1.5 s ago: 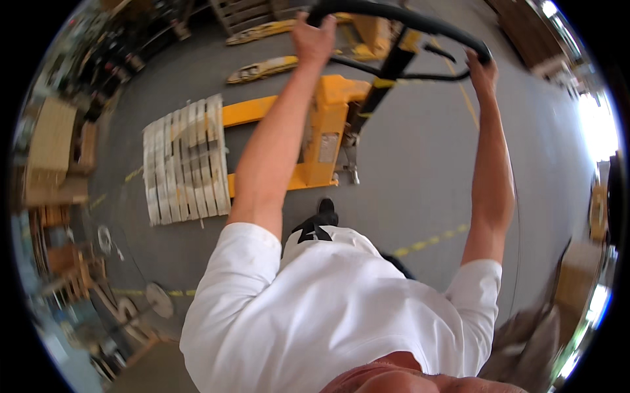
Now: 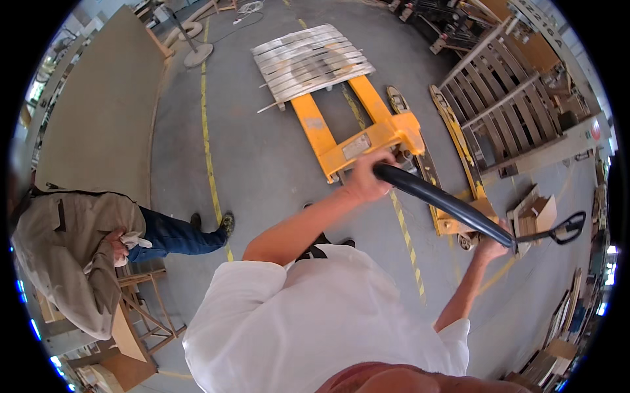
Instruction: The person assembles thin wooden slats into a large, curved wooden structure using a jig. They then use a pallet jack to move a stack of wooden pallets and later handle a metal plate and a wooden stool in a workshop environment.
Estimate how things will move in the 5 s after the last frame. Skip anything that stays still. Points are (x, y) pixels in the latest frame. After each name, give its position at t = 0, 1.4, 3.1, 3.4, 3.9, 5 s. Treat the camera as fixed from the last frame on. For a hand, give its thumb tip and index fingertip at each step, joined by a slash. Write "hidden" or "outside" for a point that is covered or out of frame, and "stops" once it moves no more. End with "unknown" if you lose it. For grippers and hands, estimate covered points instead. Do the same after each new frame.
yellow pallet jack with black handle: (366, 145) (375, 184) (387, 175) (389, 173) (375, 187) (359, 172)
white slatted wooden pallet: (311, 62) (408, 96) (464, 127) (457, 124) (321, 70) (321, 70)
left hand: (400, 171)/(393, 170) (442, 202)/(437, 193) (434, 185)/(426, 182) (436, 183)/(428, 180) (445, 186)/(436, 179) (271, 302)/(270, 301)
right hand: (503, 224)/(500, 226) (522, 176)/(521, 174) (531, 202)/(515, 194) (528, 203)/(520, 193) (528, 205)/(519, 187) (337, 241)/(342, 239)

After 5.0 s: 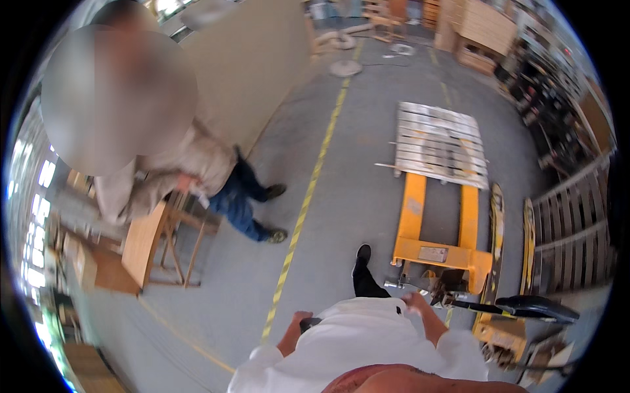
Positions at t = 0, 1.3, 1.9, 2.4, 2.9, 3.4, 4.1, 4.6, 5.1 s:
left hand: (312, 317)/(311, 316) (331, 137)/(328, 141) (337, 126)/(338, 128) (331, 108)/(328, 109) (344, 85)/(343, 89) (360, 66)/(360, 69) (389, 44)/(387, 46) (399, 47)/(395, 50) (410, 39)/(408, 44)
right hand: (400, 300)/(403, 302) (547, 173)/(554, 172) (494, 103)/(496, 101) (391, 86)/(394, 90) (399, 105)/(400, 108) (413, 68)/(416, 72) (422, 65)/(422, 66) (443, 61)/(444, 62) (449, 50)/(449, 51)

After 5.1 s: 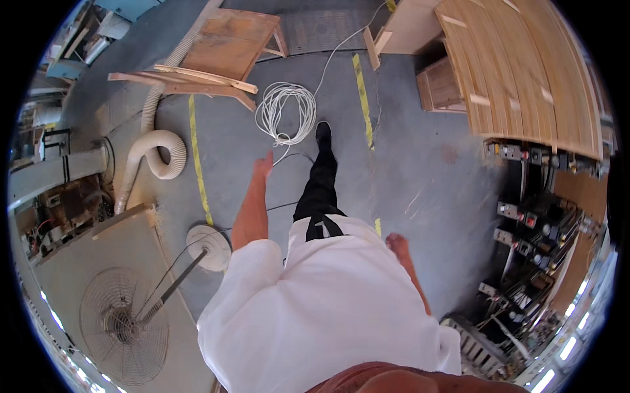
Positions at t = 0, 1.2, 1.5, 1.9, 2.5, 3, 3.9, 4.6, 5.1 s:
bunch of thin wooden slats: (207, 78) (289, 36) (390, 28) (463, 37) (518, 66) (551, 97) (579, 80) (574, 69) (565, 67)
left hand: (271, 152)/(269, 164) (330, 99)/(328, 103) (409, 135)/(399, 131) (439, 151)/(427, 140) (497, 102)/(488, 99) (554, 81)/(545, 75) unknown
right hand: (389, 234)/(387, 240) (351, 89)/(351, 92) (390, 71)/(381, 85) (453, 89)/(444, 83) (509, 129)/(498, 112) (548, 166)/(547, 146) (589, 161)/(595, 161) (598, 162)/(597, 172) (595, 148)/(592, 155)

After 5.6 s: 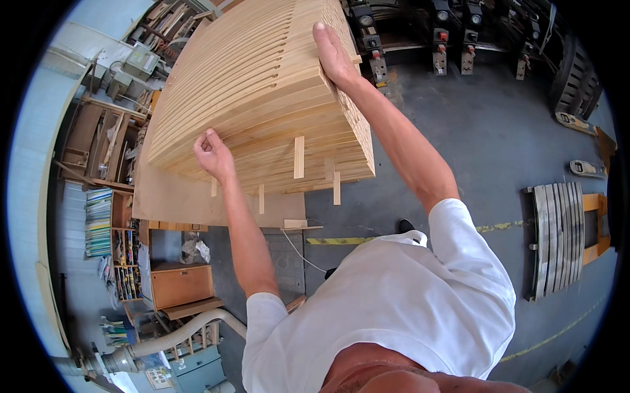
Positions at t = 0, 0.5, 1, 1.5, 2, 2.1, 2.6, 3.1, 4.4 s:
left hand: (210, 131)/(207, 135) (220, 159)/(225, 163) (379, 328)/(385, 332) (307, 326)/(311, 324) (341, 319)/(347, 319) (333, 320)/(336, 322) (259, 336)/(263, 335) (219, 323)/(221, 324) (197, 259)/(200, 261)
right hand: (319, 26)/(321, 30) (382, 43)/(369, 49) (419, 211)/(425, 214) (317, 239)/(320, 236) (294, 246)/(299, 240) (288, 252)/(292, 246) (221, 275)/(225, 273) (264, 267)/(268, 267) (233, 219)/(238, 218)

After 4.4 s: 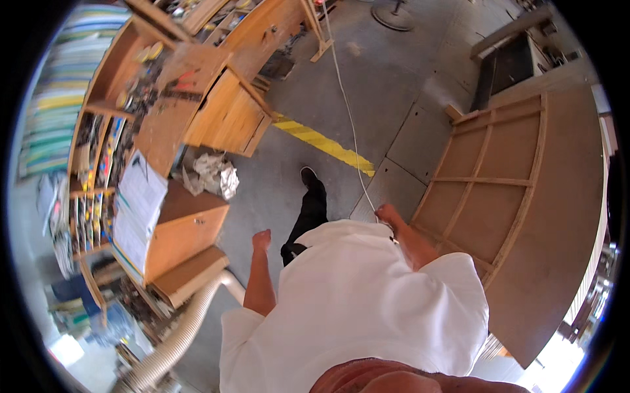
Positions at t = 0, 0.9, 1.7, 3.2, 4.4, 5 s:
metal plate with holes: (277, 67) (277, 67) (277, 67) (303, 73) (356, 117) (428, 45)
left hand: (268, 231)/(267, 232) (289, 108)/(280, 122) (302, 87)/(302, 97) (294, 84)/(296, 90) (335, 114)/(331, 130) (397, 21)/(387, 36)
right hand: (372, 212)/(377, 213) (393, 154)/(397, 158) (336, 80)/(341, 72) (313, 65)/(317, 68) (365, 100)/(372, 110) (449, 52)/(442, 73)

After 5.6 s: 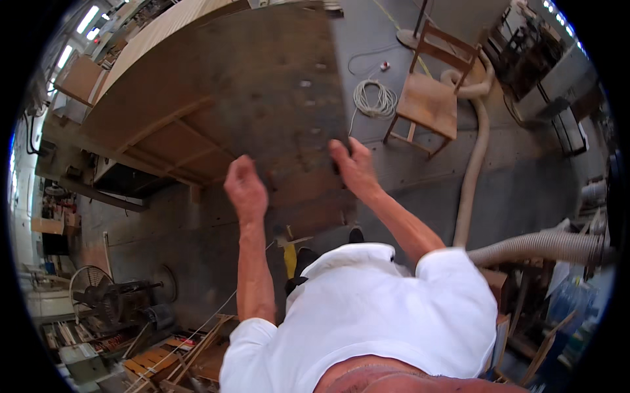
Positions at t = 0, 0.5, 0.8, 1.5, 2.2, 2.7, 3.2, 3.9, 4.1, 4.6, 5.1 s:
metal plate with holes: (290, 113) (373, 30) (373, 10) (316, 27) (253, 18) (230, 34) (240, 28) (240, 28) (240, 28) (227, 45) (231, 39)
left hand: (244, 155)/(250, 160) (337, 29)/(338, 46) (353, 4)/(353, 14) (300, 29)/(301, 38) (227, 33)/(224, 42) (207, 53)/(205, 60) (254, 6)/(246, 11) (266, 31)/(257, 29) (261, 32)/(254, 32) (263, 23)/(254, 29) (259, 17)/(250, 25)
right hand: (332, 140)/(337, 151) (404, 52)/(403, 59) (394, 14)/(395, 17) (325, 18)/(326, 23) (238, 17)/(237, 21) (217, 35)/(216, 39) outside (237, 16)/(231, 19) (224, 27)/(215, 29) (212, 42)/(201, 47) (212, 41)/(201, 46)

